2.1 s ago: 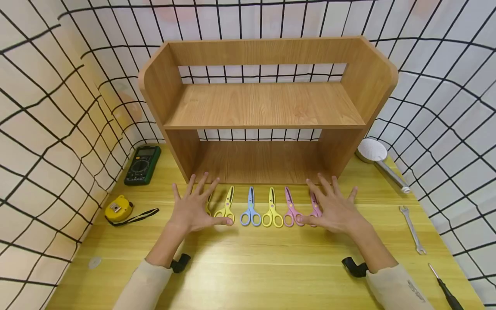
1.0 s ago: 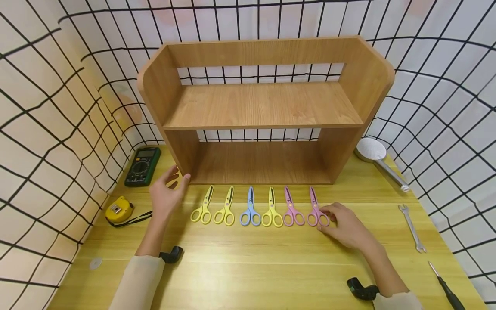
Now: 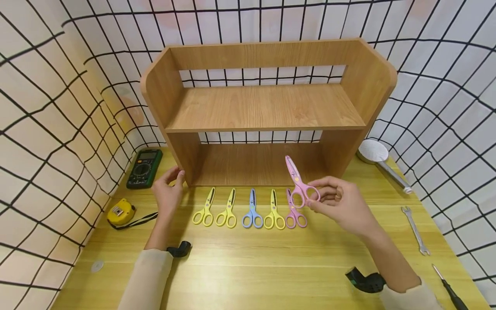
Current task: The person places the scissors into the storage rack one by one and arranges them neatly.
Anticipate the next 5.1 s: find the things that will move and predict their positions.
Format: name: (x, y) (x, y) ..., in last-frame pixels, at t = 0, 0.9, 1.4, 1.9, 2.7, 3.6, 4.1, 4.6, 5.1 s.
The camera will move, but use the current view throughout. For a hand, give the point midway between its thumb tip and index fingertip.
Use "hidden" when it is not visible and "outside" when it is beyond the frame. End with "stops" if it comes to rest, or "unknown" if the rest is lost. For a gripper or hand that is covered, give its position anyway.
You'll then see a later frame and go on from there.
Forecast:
pink scissors: (299, 184) (210, 104) (195, 108) stops
pink scissors: (293, 212) (293, 212) (293, 212) (293, 212) (293, 212) (295, 210) (296, 210) (290, 184) (261, 114)
right hand: (310, 194) (216, 110) (198, 113) (207, 115) (292, 191) (301, 220) (303, 215) (300, 193) (270, 123)

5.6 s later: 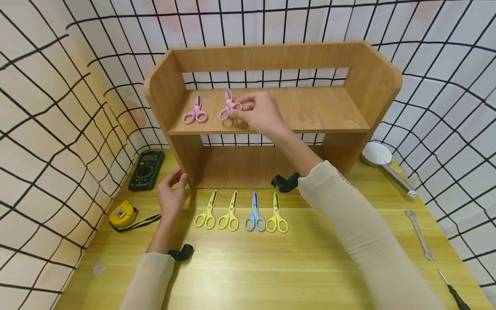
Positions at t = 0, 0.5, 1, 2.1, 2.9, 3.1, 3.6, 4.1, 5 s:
pink scissors: (230, 105) (222, 110) stops
yellow scissors: (277, 214) (277, 214) (277, 214) (277, 214) (277, 213) (278, 213) (280, 206) (280, 153) (250, 107)
right hand: (236, 110) (228, 116) (229, 118) (284, 203) (283, 225) (285, 222) (288, 213) (291, 165) (256, 110)

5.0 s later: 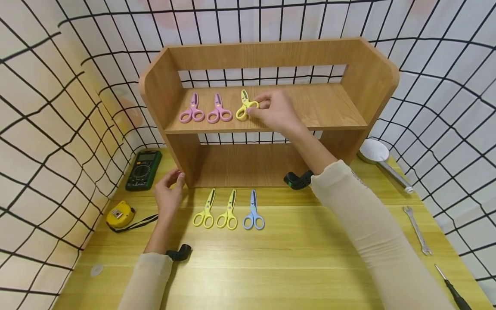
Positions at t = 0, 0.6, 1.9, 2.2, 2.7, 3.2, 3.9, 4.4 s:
blue scissors: (253, 212) (253, 212) (253, 212) (253, 213) (255, 212) (259, 203) (279, 115) (274, 103)
right hand: (253, 108) (255, 114) (265, 214) (260, 219) (263, 220) (271, 209) (291, 126) (281, 108)

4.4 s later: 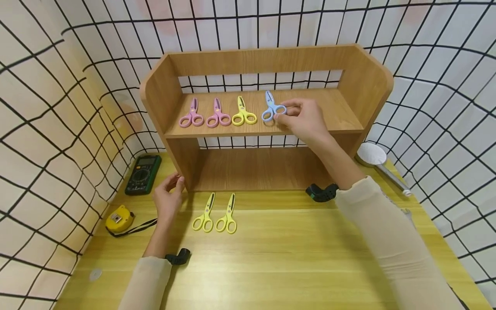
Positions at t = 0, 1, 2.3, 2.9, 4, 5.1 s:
yellow scissors: (229, 215) (229, 215) (228, 215) (230, 213) (251, 193) (300, 107)
right hand: (279, 112) (279, 119) (236, 217) (233, 224) (261, 202) (306, 111)

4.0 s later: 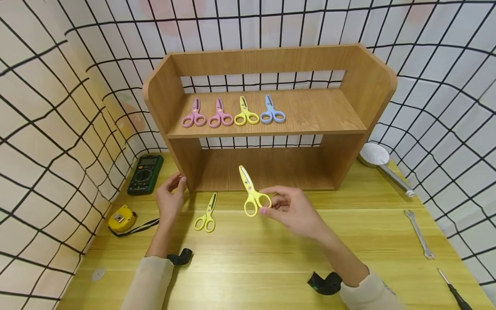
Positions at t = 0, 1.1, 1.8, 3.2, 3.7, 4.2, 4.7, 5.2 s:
yellow scissors: (253, 193) (302, 107) stops
yellow scissors: (208, 214) (208, 214) (208, 214) (208, 214) (208, 214) (214, 216) (232, 210) (298, 147)
right hand: (263, 202) (309, 111) (313, 111) (215, 220) (211, 225) (220, 222) (243, 216) (310, 159)

